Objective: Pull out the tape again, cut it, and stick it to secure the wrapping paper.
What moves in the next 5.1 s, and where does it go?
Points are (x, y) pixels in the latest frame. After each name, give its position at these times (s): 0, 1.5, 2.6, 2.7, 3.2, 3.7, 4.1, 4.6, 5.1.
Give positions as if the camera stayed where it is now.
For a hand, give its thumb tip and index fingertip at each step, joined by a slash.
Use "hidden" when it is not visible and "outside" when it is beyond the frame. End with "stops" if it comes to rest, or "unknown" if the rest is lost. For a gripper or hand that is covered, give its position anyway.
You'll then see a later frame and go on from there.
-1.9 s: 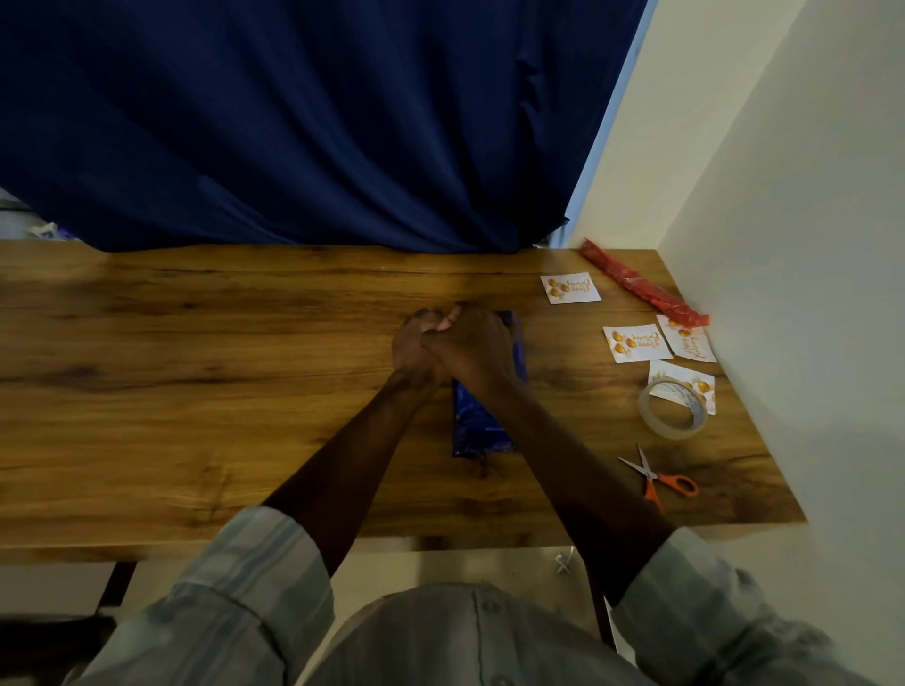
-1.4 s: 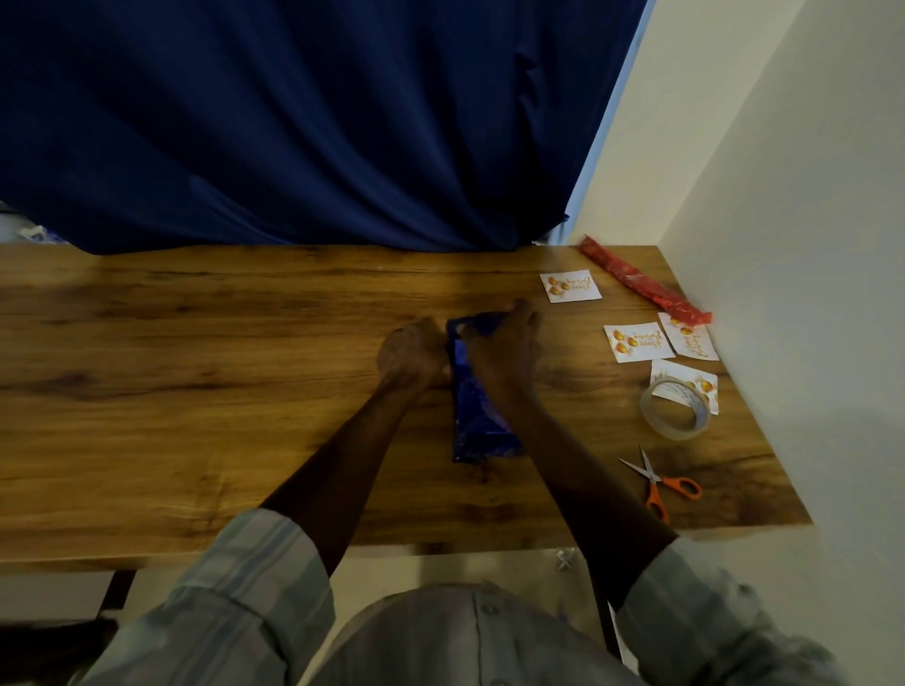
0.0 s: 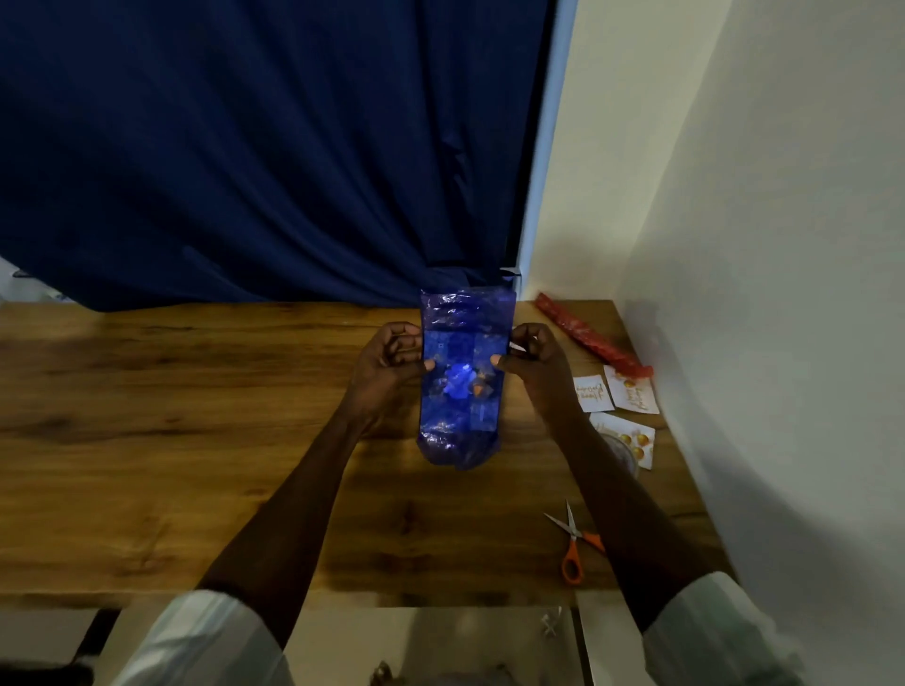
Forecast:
box wrapped in shiny blue paper: (464, 380) (431, 405) (432, 407) (433, 408) (434, 403) (433, 397) (431, 393) (428, 396) (424, 400)
left hand: (432, 368)/(422, 336) (405, 392)/(411, 348) (408, 394)/(409, 352) (408, 395)/(409, 353) (408, 387)/(408, 347) (406, 378)/(408, 340) (397, 349)/(402, 342) (395, 353)/(404, 344) (401, 361)/(409, 346)
right hand: (499, 361)/(509, 341) (468, 396)/(462, 358) (459, 364)/(470, 357) (460, 365)/(476, 357) (461, 352)/(457, 351) (461, 374)/(463, 344) (458, 377)/(456, 347) (453, 382)/(449, 350) (450, 385)/(444, 355)

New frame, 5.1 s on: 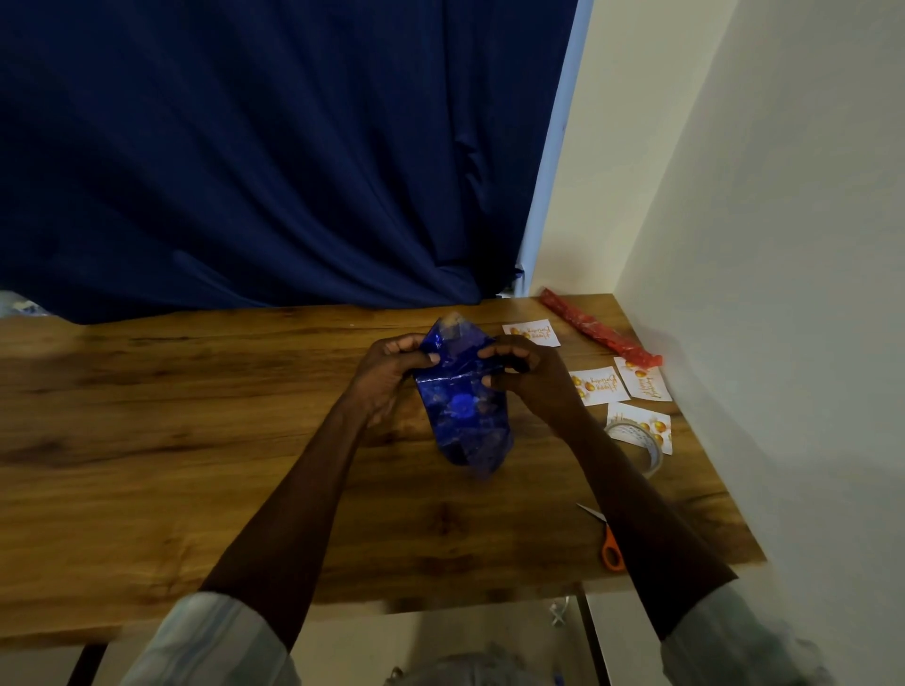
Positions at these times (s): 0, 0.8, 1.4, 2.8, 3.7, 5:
box wrapped in shiny blue paper: (464, 399) (454, 401) (460, 400) (457, 412) (450, 404) (442, 408)
left hand: (438, 361)/(444, 345) (438, 346)/(441, 341) (459, 351)/(450, 337) (432, 357)/(443, 338) (432, 349)/(435, 328) (446, 352)/(423, 335)
right hand: (489, 382)/(482, 353) (479, 373)/(461, 347) (479, 371)/(464, 341) (478, 368)/(469, 340) (476, 347)/(468, 334) (458, 350)/(460, 343)

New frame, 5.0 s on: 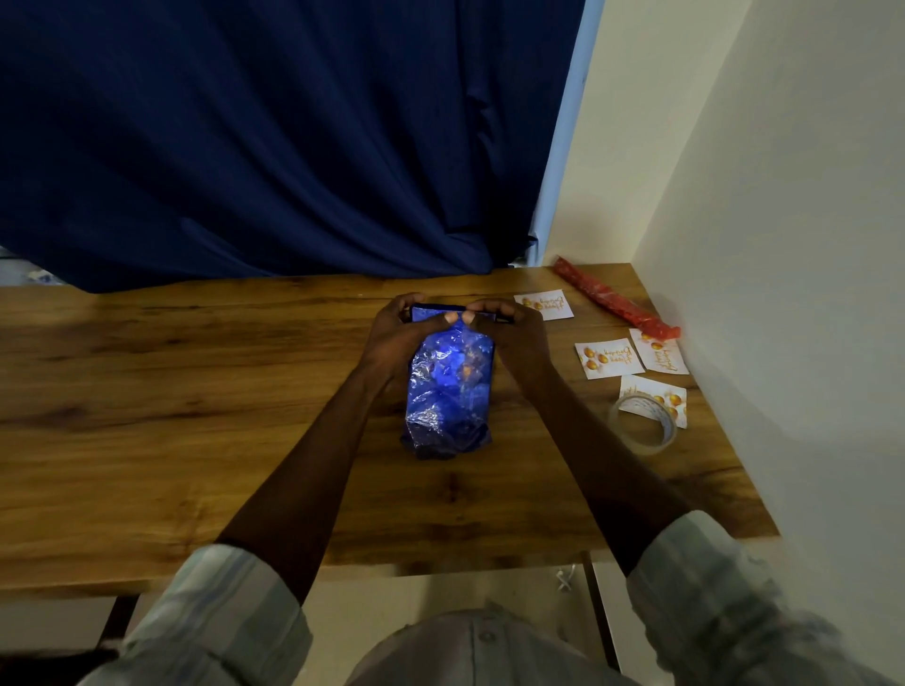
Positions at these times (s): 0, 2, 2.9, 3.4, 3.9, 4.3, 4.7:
box wrapped in shiny blue paper: (451, 378) (421, 379) (447, 373) (448, 373) (445, 366) stops
left hand: (454, 319)/(432, 302) (431, 315)/(436, 313) (438, 314)/(427, 308) (441, 312)/(430, 307) (439, 306)/(432, 303) (427, 303)/(420, 302) (430, 305)/(424, 301)
right hand: (468, 318)/(470, 312) (430, 279)/(423, 282) (463, 303)/(453, 308) (466, 302)/(454, 312) (470, 293)/(467, 296) (464, 290)/(486, 271) (444, 300)/(445, 285)

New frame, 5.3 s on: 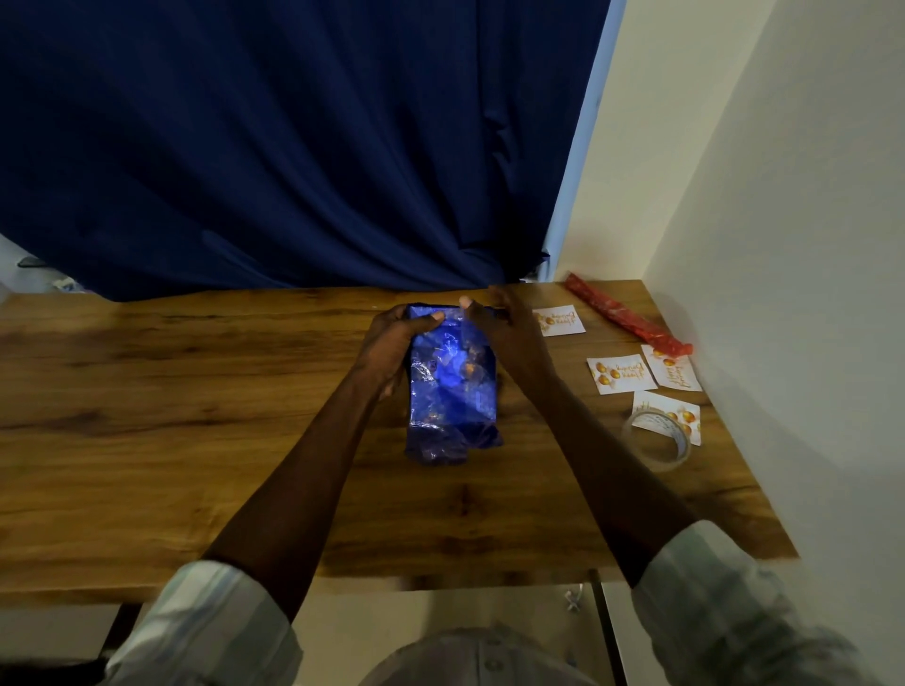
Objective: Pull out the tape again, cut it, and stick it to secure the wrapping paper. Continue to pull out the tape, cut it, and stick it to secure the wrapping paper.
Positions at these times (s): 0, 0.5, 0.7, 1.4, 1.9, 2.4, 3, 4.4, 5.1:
box wrapped in shiny blue paper: (452, 379) (458, 379) (460, 379) (424, 374) (422, 376) (438, 361) (427, 340) (453, 396) (480, 404)
left hand: (445, 320)/(440, 317) (457, 314)/(447, 317) (452, 321)/(448, 324) (387, 348)/(401, 346) (395, 341)/(403, 343) (409, 326)/(419, 328) (379, 327)/(385, 325) (414, 426)/(411, 426) (582, 418)/(575, 422)
right hand: (463, 304)/(475, 300) (471, 305)/(474, 316) (487, 305)/(480, 325) (490, 380)/(469, 367) (464, 398)/(466, 388) (491, 383)/(489, 374) (516, 380)/(517, 378) (482, 407)/(482, 413) (668, 430)/(678, 462)

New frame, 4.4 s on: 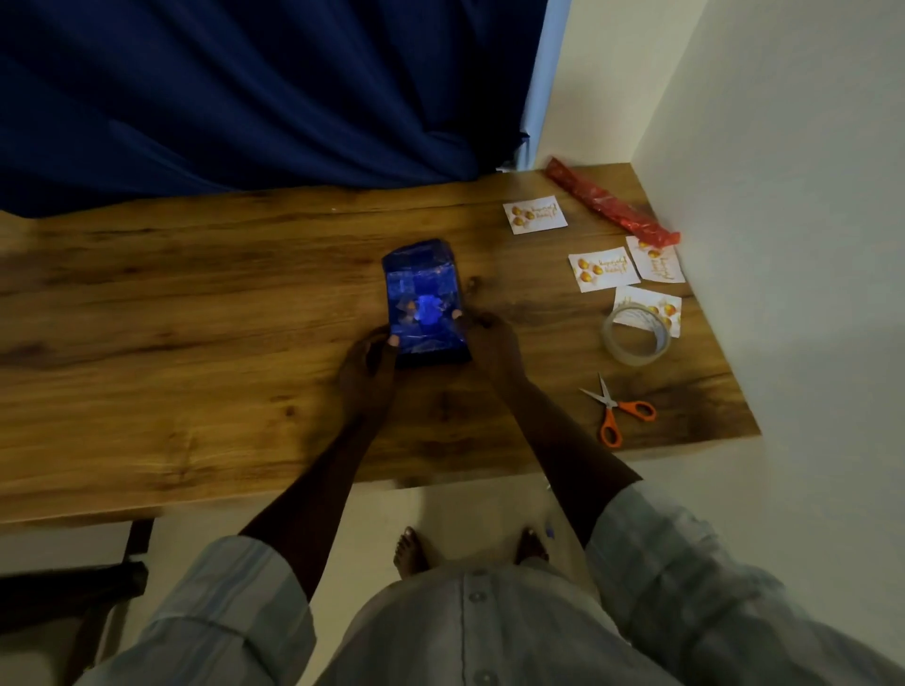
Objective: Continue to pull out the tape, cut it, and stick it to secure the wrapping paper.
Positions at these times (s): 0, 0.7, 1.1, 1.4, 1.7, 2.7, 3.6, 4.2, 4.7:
box wrapped in shiny blue paper: (424, 301) (448, 307) stops
roll of clear tape: (636, 334) (650, 336) (643, 295) (657, 276) (664, 271) (663, 281) (661, 291) (650, 290) (619, 310)
left hand: (385, 336)/(383, 337) (562, 317)/(554, 321) (542, 314)/(542, 316) (565, 280)/(589, 301) (590, 266)/(598, 292) (602, 302)/(604, 294) (585, 317)/(585, 291) (609, 316)/(609, 297) (587, 315)/(592, 292)
right hand: (457, 312)/(457, 318) (649, 323)/(657, 354) (647, 306)/(649, 312) (661, 275)/(662, 272) (670, 270)/(673, 262) (665, 281)/(670, 270) (654, 291)/(666, 278) (615, 315)/(611, 320) (635, 280)/(622, 274)

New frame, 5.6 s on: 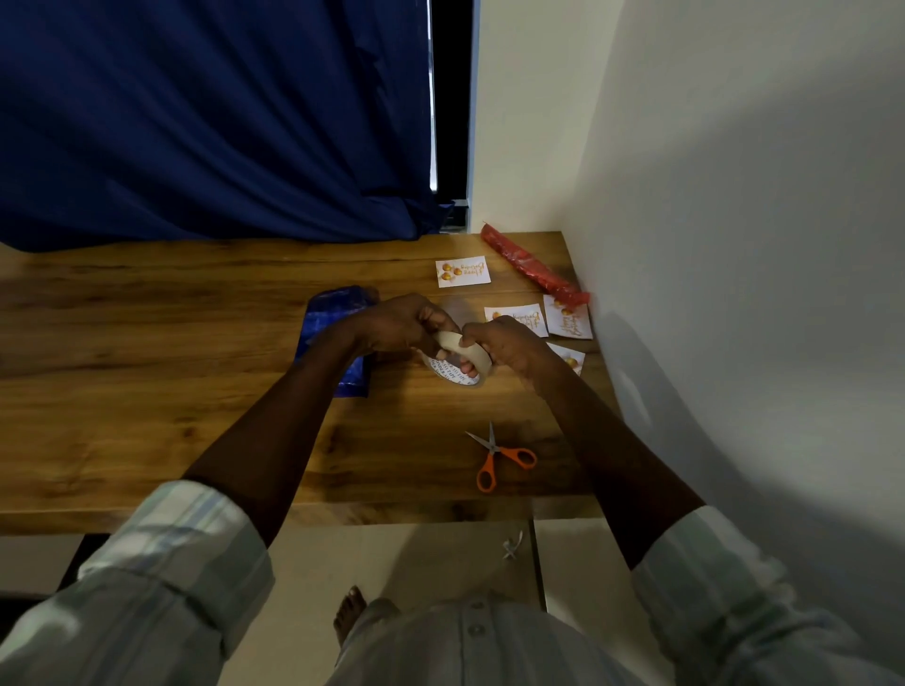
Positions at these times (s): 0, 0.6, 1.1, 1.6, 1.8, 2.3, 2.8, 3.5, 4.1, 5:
roll of clear tape: (460, 358) (460, 365) (453, 360) (443, 364) (445, 366) (448, 346) (456, 354) (461, 353) (486, 363) (491, 368)
left hand: (438, 355)/(459, 343) (439, 361)/(460, 347) (434, 357)/(450, 343) (419, 361)/(435, 344) (421, 364)/(438, 347) (413, 348)/(423, 324) (438, 349)/(436, 348) (422, 348)/(425, 346) (438, 366)/(448, 361) (439, 365)/(455, 374)
right hand: (466, 343)/(459, 354) (470, 353)/(461, 363) (463, 350)/(452, 358) (450, 346)/(438, 358) (448, 349)/(439, 358) (442, 356)/(439, 342) (442, 368)/(441, 356) (462, 361)/(464, 340) (488, 372)/(486, 345) (508, 380)/(508, 348)

